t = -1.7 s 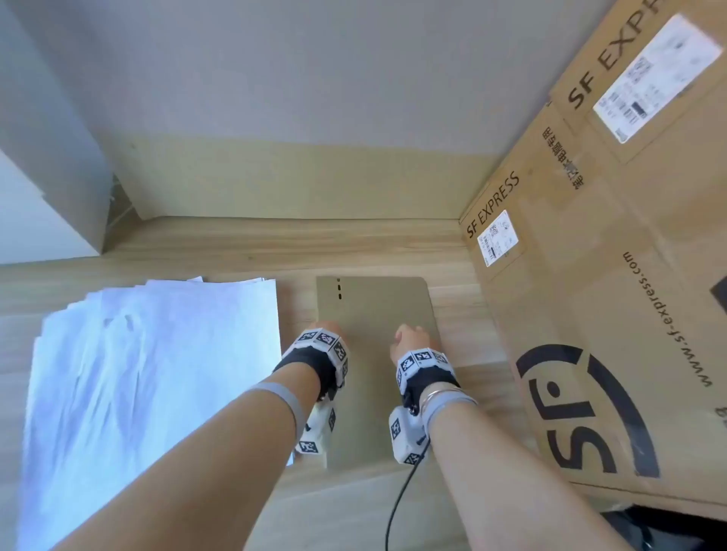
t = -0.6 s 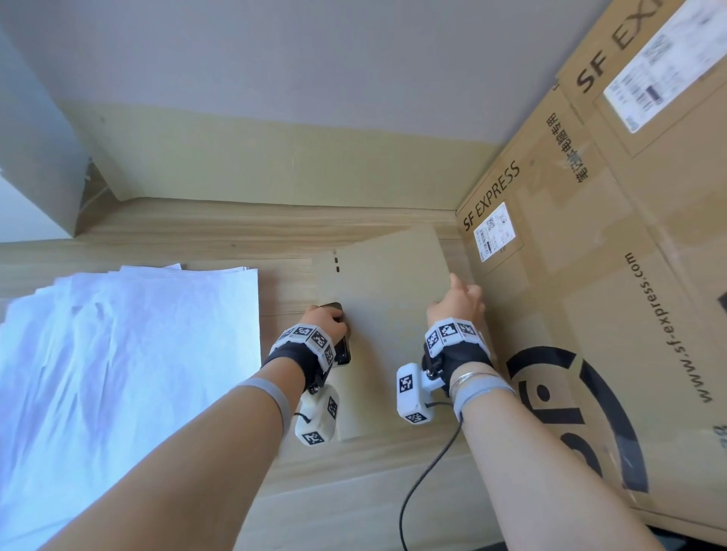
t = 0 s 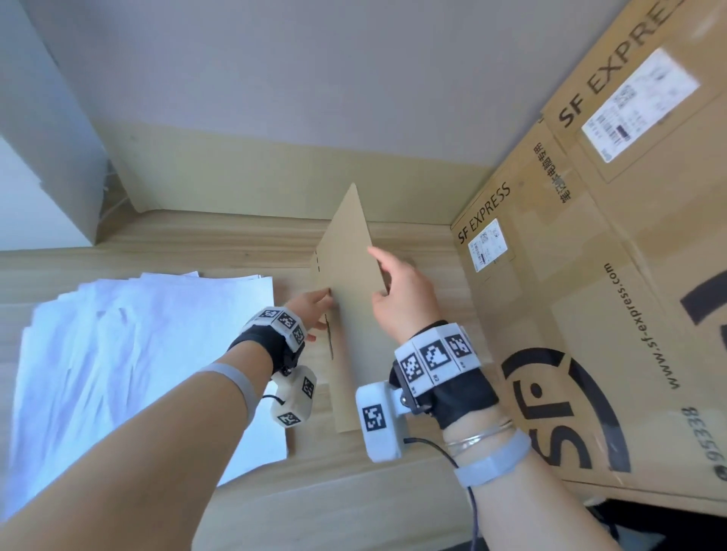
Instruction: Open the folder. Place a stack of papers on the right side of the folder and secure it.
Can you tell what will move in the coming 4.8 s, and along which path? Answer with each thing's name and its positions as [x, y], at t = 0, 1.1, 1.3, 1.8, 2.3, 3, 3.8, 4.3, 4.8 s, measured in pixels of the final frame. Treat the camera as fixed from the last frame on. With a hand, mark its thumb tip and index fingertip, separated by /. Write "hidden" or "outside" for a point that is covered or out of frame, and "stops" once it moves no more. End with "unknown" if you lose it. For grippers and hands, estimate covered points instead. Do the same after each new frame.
brown clip folder: [354, 307] [360, 363] [358, 364] [330, 363] stops
stack of white paper: [159, 375] [159, 375] [159, 375] [171, 394] [177, 394] [160, 374] [154, 387] [167, 386] [181, 385]
left hand: [330, 296]/[330, 288] [269, 315]/[266, 311] [242, 325]/[252, 320] [155, 352]/[133, 326] [107, 371]/[91, 377] [49, 354]/[49, 333] [60, 365]/[41, 341] [94, 353]/[83, 330] [94, 353]/[81, 338]
right hand: [385, 290]/[370, 243] [298, 349]/[306, 322] [297, 356]/[305, 325] [255, 356]/[255, 334] [237, 357]/[238, 335] [203, 345]/[220, 311] [204, 340]/[215, 334] [197, 345]/[213, 329] [215, 345]/[217, 323]

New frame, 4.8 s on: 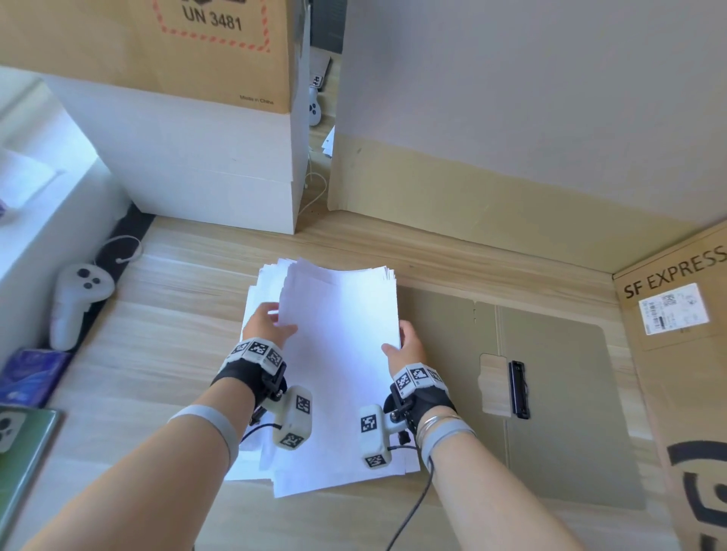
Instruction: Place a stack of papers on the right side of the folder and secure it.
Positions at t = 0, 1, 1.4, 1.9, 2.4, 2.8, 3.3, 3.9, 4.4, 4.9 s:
stack of white paper: [338, 373] [369, 322] [401, 268] [389, 297] [384, 296] [415, 283] [514, 340] [555, 401] [557, 397] [559, 396]
left hand: [294, 329]/[283, 314] [323, 306]/[315, 291] [343, 263]/[329, 234] [347, 301]/[335, 276] [329, 308]/[323, 297] [354, 292]/[352, 286] [465, 349]/[444, 341] [454, 369]/[460, 354] [458, 368]/[464, 356] [505, 372]/[485, 348]
right hand: [387, 348]/[387, 327] [431, 309]/[439, 285] [448, 283]/[462, 254] [416, 310]/[425, 298] [412, 322]/[419, 305] [436, 315]/[437, 317] [537, 364]/[542, 367] [598, 423]/[601, 423] [596, 413]/[595, 413] [603, 413]/[600, 411]

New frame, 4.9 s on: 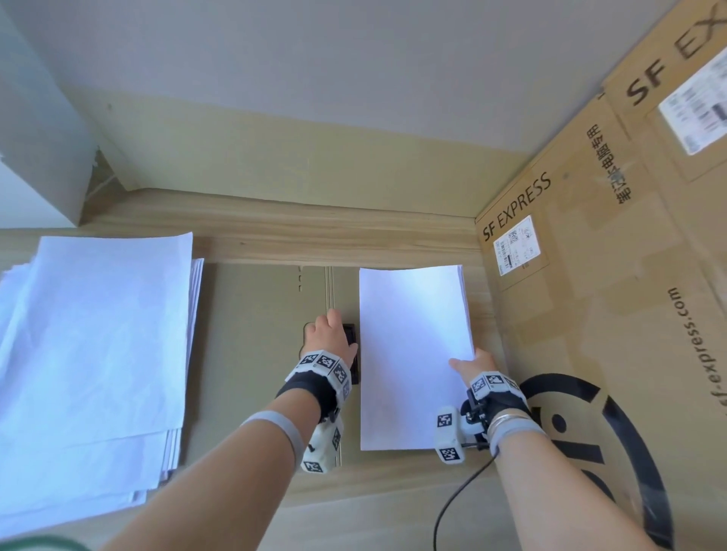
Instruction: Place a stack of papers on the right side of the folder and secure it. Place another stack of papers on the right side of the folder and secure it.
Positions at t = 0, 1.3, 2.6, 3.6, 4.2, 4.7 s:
stack of white paper: [415, 357] [420, 339] [398, 360] [397, 360] [403, 356] [403, 356]
left hand: [353, 343]/[334, 321] [341, 341]/[332, 350] [344, 345]/[342, 355] [351, 344]/[340, 348] [166, 333]/[172, 322] [78, 356]/[92, 329]
right hand: [455, 365]/[458, 363] [447, 354]/[474, 355] [453, 357]/[450, 356] [451, 358]/[461, 354] [281, 332]/[273, 338] [177, 342]/[201, 345]

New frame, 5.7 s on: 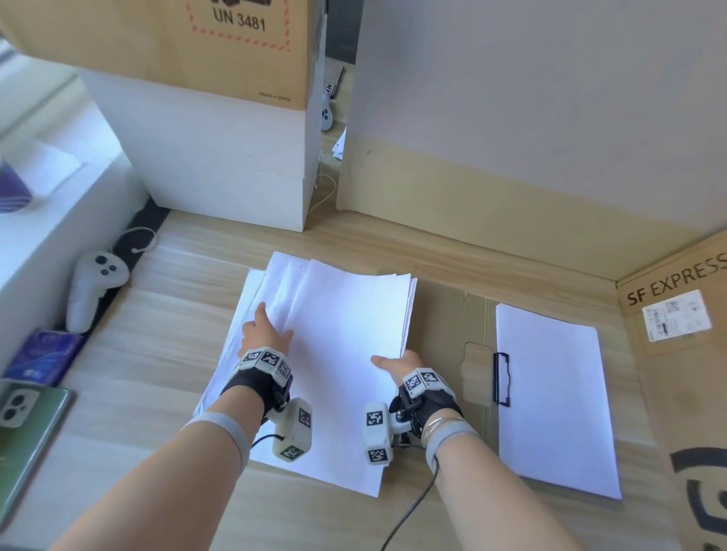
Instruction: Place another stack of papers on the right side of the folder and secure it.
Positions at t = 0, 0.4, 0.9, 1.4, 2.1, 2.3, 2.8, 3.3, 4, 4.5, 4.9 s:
stack of white paper: [335, 369] [370, 311] [404, 273] [408, 294] [413, 298] [423, 284] [412, 288] [428, 284] [519, 371] [540, 399] [542, 400]
left hand: [289, 330]/[261, 305] [321, 318]/[309, 299] [370, 288]/[348, 260] [364, 302]/[361, 289] [389, 287]/[375, 271] [414, 241]/[393, 216] [391, 278]/[381, 274] [385, 289]/[380, 288] [491, 356]/[481, 364] [508, 371]/[499, 381] [509, 378]/[504, 387]
right hand: [373, 355]/[400, 353] [413, 318]/[428, 319] [439, 310]/[449, 294] [436, 321]/[446, 311] [443, 333]/[450, 324] [443, 333]/[450, 330] [444, 322]/[448, 321] [451, 321]/[460, 320] [571, 398]/[571, 393] [600, 426]/[598, 424] [604, 424]/[602, 423]

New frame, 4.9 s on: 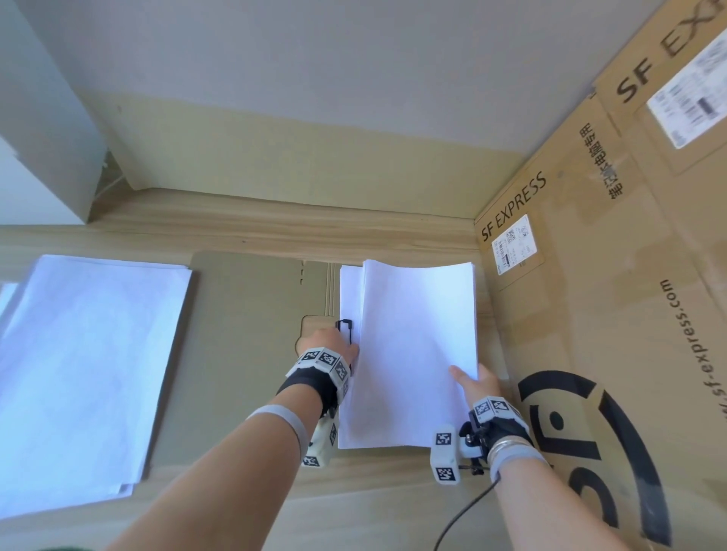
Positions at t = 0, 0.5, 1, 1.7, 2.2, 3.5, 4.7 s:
stack of white paper: [413, 354] [405, 353] [401, 351] [394, 349] [397, 349] [391, 354] [391, 351]
left hand: [349, 346]/[342, 357] [344, 340]/[334, 354] [340, 339]/[336, 353] [333, 338]/[344, 327] [334, 341]/[342, 326] [341, 344]/[345, 308] [341, 343]/[334, 308]
right hand: [454, 370]/[458, 368] [447, 363]/[450, 358] [444, 354]/[449, 347] [438, 353]/[443, 346] [440, 354]/[445, 346] [437, 357]/[455, 341] [415, 345]/[418, 326]

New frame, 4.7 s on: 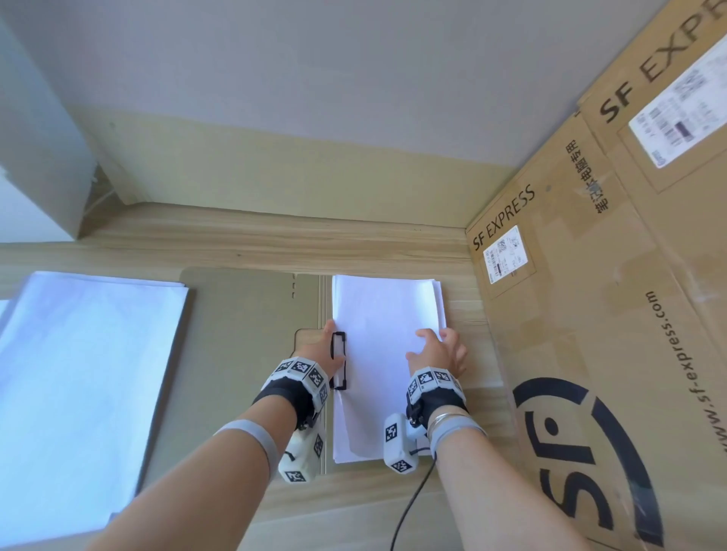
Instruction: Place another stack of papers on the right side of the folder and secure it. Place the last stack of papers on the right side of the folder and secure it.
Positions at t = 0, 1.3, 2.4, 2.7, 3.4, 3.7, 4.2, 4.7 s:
stack of white paper: [77, 395] [77, 395] [77, 395] [77, 395] [131, 388] [139, 388] [147, 298] [200, 277]
left hand: [340, 355]/[332, 320] [346, 364]/[326, 379] [347, 357]/[332, 362] [324, 357]/[319, 377] [23, 377]/outside [13, 378]/outside outside [78, 311]/[55, 287]
right hand: [412, 355]/[415, 336] [354, 385]/[348, 375] [333, 401]/[352, 369] [339, 366]/[343, 368] [166, 360]/[172, 345] [152, 360]/[172, 343] [159, 329]/[175, 316] [192, 311]/[215, 294]

